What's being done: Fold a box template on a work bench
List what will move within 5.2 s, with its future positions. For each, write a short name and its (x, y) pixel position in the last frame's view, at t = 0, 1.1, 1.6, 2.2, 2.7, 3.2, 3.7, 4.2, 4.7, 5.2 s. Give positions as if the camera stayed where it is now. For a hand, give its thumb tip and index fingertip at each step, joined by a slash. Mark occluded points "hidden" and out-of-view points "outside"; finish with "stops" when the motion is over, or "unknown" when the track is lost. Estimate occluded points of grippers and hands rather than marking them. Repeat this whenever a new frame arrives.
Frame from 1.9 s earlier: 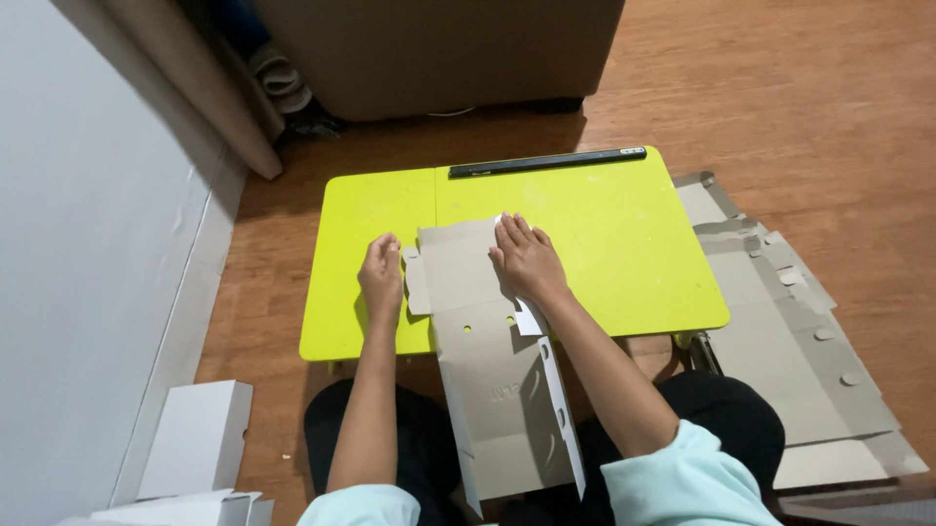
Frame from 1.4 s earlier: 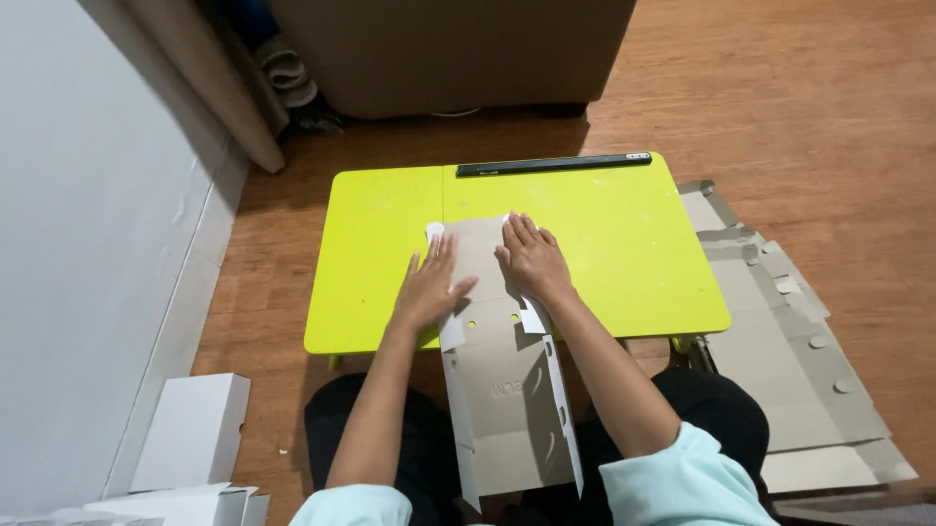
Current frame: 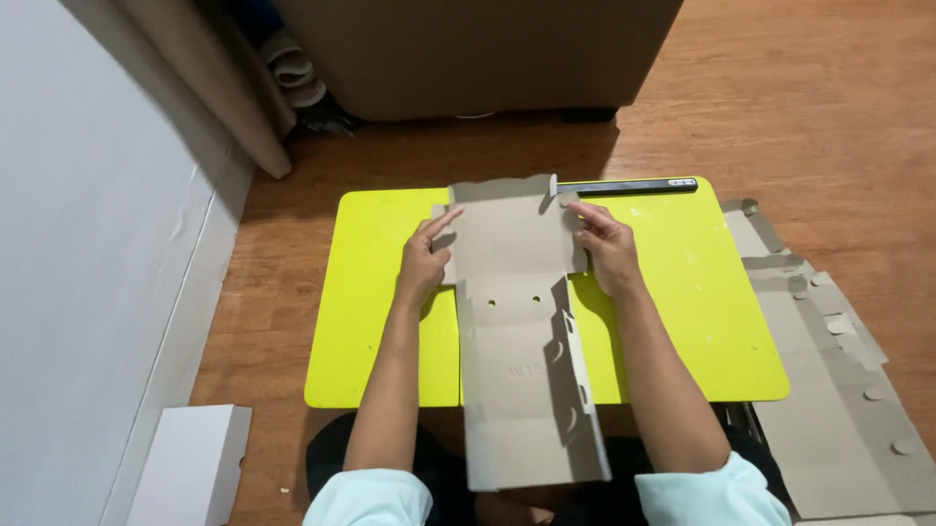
die-cut cardboard box template: (516, 324) (526, 315) (528, 310) (526, 308) (535, 302) (541, 309) (528, 291) stops
left hand: (443, 265)/(463, 209) (456, 247)/(452, 201) (441, 246)/(407, 204) (523, 404)/(524, 346) (433, 372)/(438, 341) (552, 487)/(540, 439) (540, 370)/(533, 327) (544, 367)/(521, 326) (532, 371)/(505, 327) (502, 375)/(474, 332)
right hand: (574, 243)/(569, 205) (582, 235)/(613, 180) (630, 305)/(644, 261) (589, 408)/(613, 337) (661, 397)/(660, 354) (559, 497)/(562, 451) (545, 366)/(536, 334) (542, 359)/(550, 329) (551, 349)/(569, 314) (559, 367)/(582, 320)

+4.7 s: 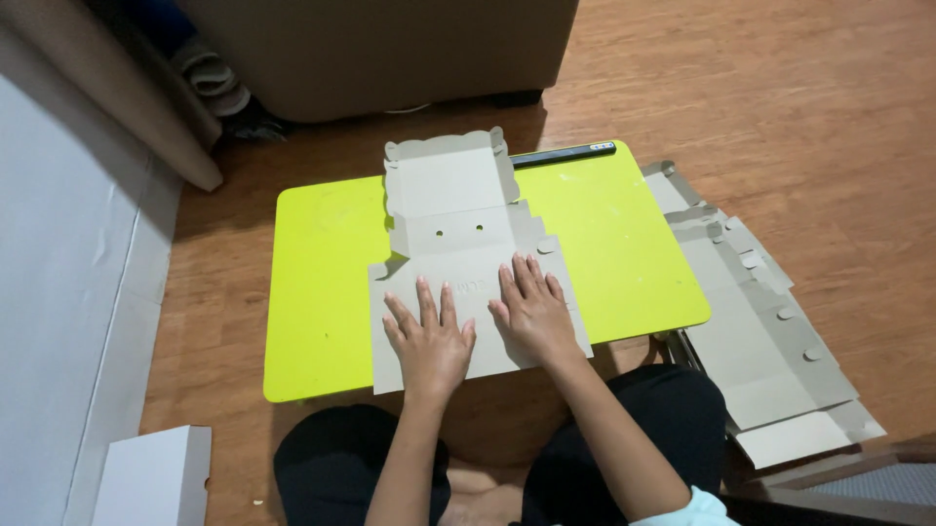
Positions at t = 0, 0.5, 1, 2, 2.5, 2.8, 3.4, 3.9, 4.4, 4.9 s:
left hand: (473, 324)/(444, 290) (444, 330)/(416, 297) (418, 338)/(387, 309) (423, 339)/(391, 308) (425, 337)/(392, 305) (418, 333)/(390, 299) (378, 380)/(342, 353) (415, 375)/(373, 347) (432, 369)/(427, 342) (418, 361)/(409, 336)
right hand: (487, 302)/(502, 271) (493, 313)/(512, 272) (522, 308)/(545, 267) (517, 335)/(530, 286) (539, 332)/(549, 298) (535, 339)/(543, 298) (598, 350)/(607, 323) (579, 342)/(588, 316) (544, 354)/(544, 325) (554, 334)/(564, 307)

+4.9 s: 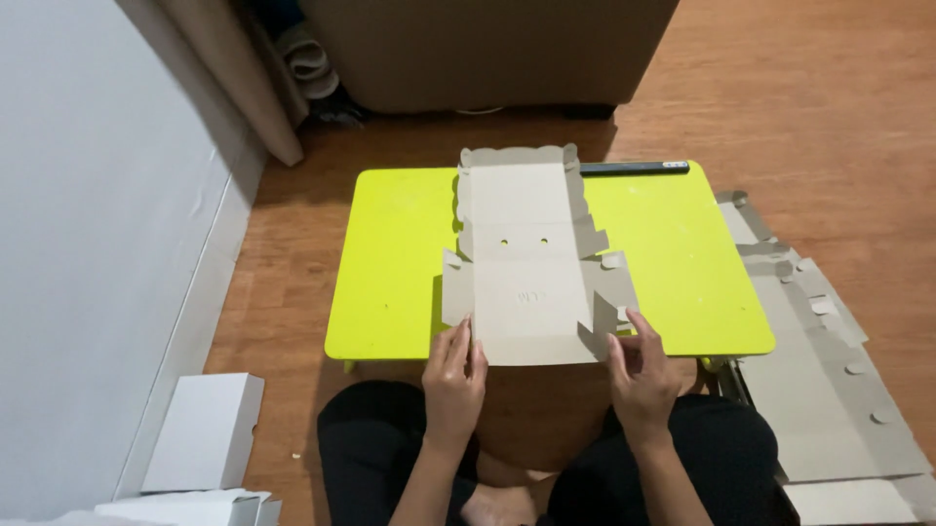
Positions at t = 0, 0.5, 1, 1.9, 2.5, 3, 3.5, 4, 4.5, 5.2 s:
die-cut cardboard box template: (526, 266) (526, 266) (527, 260) (527, 257) (531, 250) (530, 253) (523, 242) stops
left hand: (476, 344)/(471, 319) (478, 303)/(471, 300) (471, 300)/(457, 282) (452, 317)/(441, 290) (475, 333)/(455, 301) (477, 310)/(461, 282) (481, 313)/(465, 273) (476, 322)/(464, 272) (480, 327)/(486, 282) (475, 320)/(483, 285)
right hand: (610, 341)/(626, 316) (601, 297)/(601, 289) (602, 295)/(605, 277) (650, 332)/(666, 304) (596, 349)/(609, 315) (597, 316)/(602, 287) (584, 301)/(595, 265) (585, 308)/(595, 266) (584, 310)/(590, 267) (626, 296)/(651, 264)

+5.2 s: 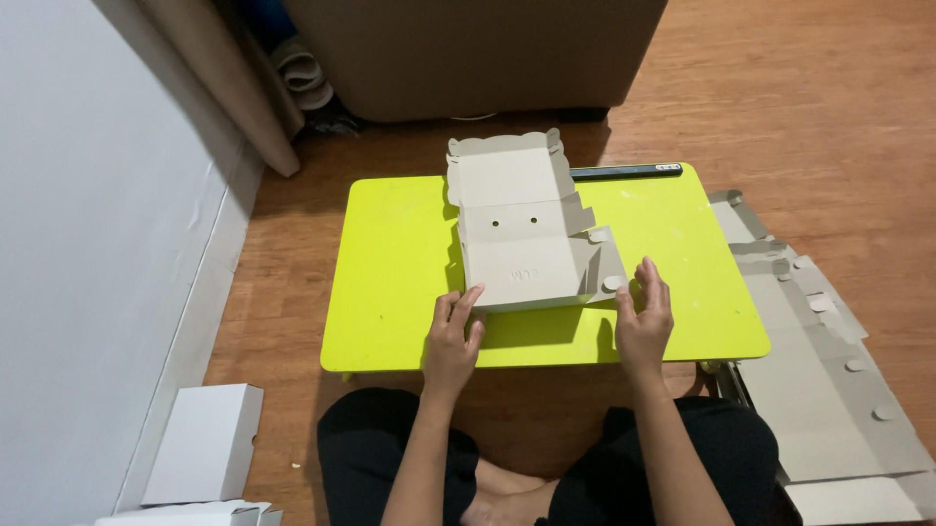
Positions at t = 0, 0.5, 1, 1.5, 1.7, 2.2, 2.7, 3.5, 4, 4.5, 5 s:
die-cut cardboard box template: (519, 240) (520, 240) (519, 240) (520, 240) (524, 243) (523, 244) (512, 245) (518, 282) (521, 287) (515, 259) (516, 266)
left hand: (475, 321)/(481, 287) (476, 323)/(482, 288) (475, 323)/(483, 286) (486, 318)/(482, 286) (489, 317)/(481, 286) (487, 315)/(479, 295) (532, 343)/(509, 337) (473, 336)/(472, 327) (479, 366)/(483, 336) (453, 329)/(467, 292) (503, 326)/(482, 291)
right hand: (623, 294)/(647, 262) (614, 295)/(620, 269) (610, 296)/(613, 275) (614, 287)/(614, 274) (610, 281)/(611, 272) (598, 282)/(592, 264) (598, 275)/(589, 258) (640, 298)/(629, 288) (630, 330)/(688, 293) (591, 323)/(590, 316) (549, 347)/(567, 303)

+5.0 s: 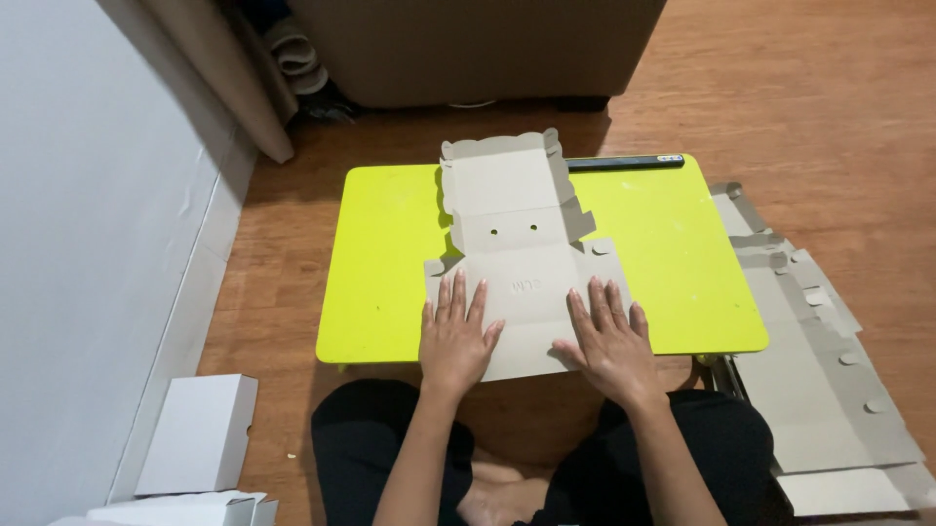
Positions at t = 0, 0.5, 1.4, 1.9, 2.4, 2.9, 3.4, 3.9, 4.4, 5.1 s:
die-cut cardboard box template: (519, 259) (513, 244) (508, 241) (499, 243) (501, 240) (504, 236) (506, 229) stops
left hand: (505, 321)/(484, 284) (488, 304)/(470, 269) (558, 325)/(556, 297) (609, 348)/(594, 317) (590, 334)/(588, 324) (570, 295)/(563, 302) (559, 300)/(556, 301) (558, 298)/(553, 289) (557, 305)/(552, 299) (552, 297)/(546, 302)
right hand: (552, 342)/(570, 297) (588, 299)/(589, 255) (658, 263)/(649, 244) (611, 281)/(616, 267) (601, 280)/(600, 288) (598, 282)/(597, 282) (577, 284)/(578, 279) (575, 295)/(576, 291) (572, 307)/(573, 303) (567, 306)/(568, 302)

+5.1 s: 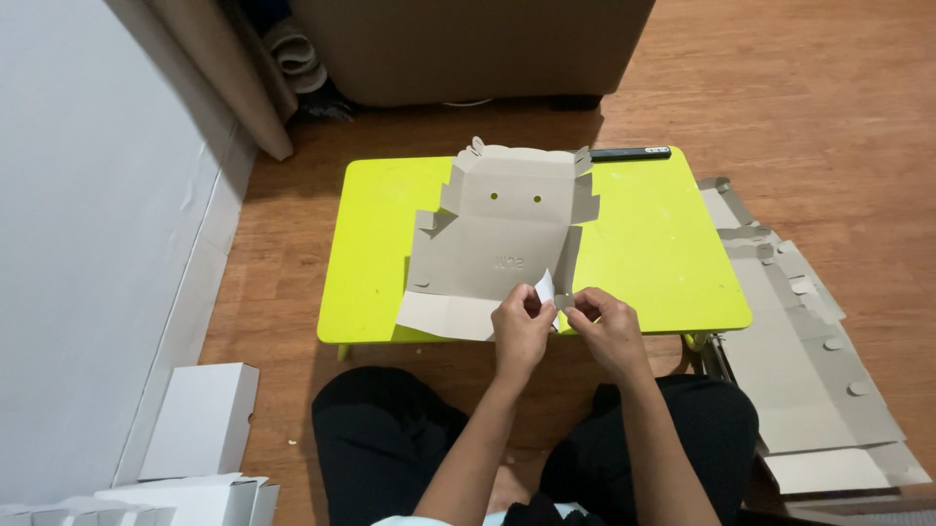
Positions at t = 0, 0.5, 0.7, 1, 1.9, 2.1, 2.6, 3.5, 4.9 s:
die-cut cardboard box template: (510, 237) (508, 236) (508, 236) (509, 234) (520, 234) (524, 235) (522, 229) (517, 220) (519, 216)
left hand: (549, 303)/(543, 308) (549, 303)/(544, 305) (547, 299)/(545, 300) (545, 292)/(549, 294) (543, 290)/(546, 293) (557, 291)/(559, 293) (576, 303)/(568, 292) (570, 277)/(565, 270) (561, 273)/(558, 263)
right hand: (564, 312)/(564, 308) (563, 309)/(566, 311) (563, 306)/(565, 310) (569, 304)/(571, 309) (566, 309)/(562, 315) (564, 305)/(569, 304) (570, 295)/(575, 294) (567, 278)/(573, 277) (570, 268)/(568, 277)

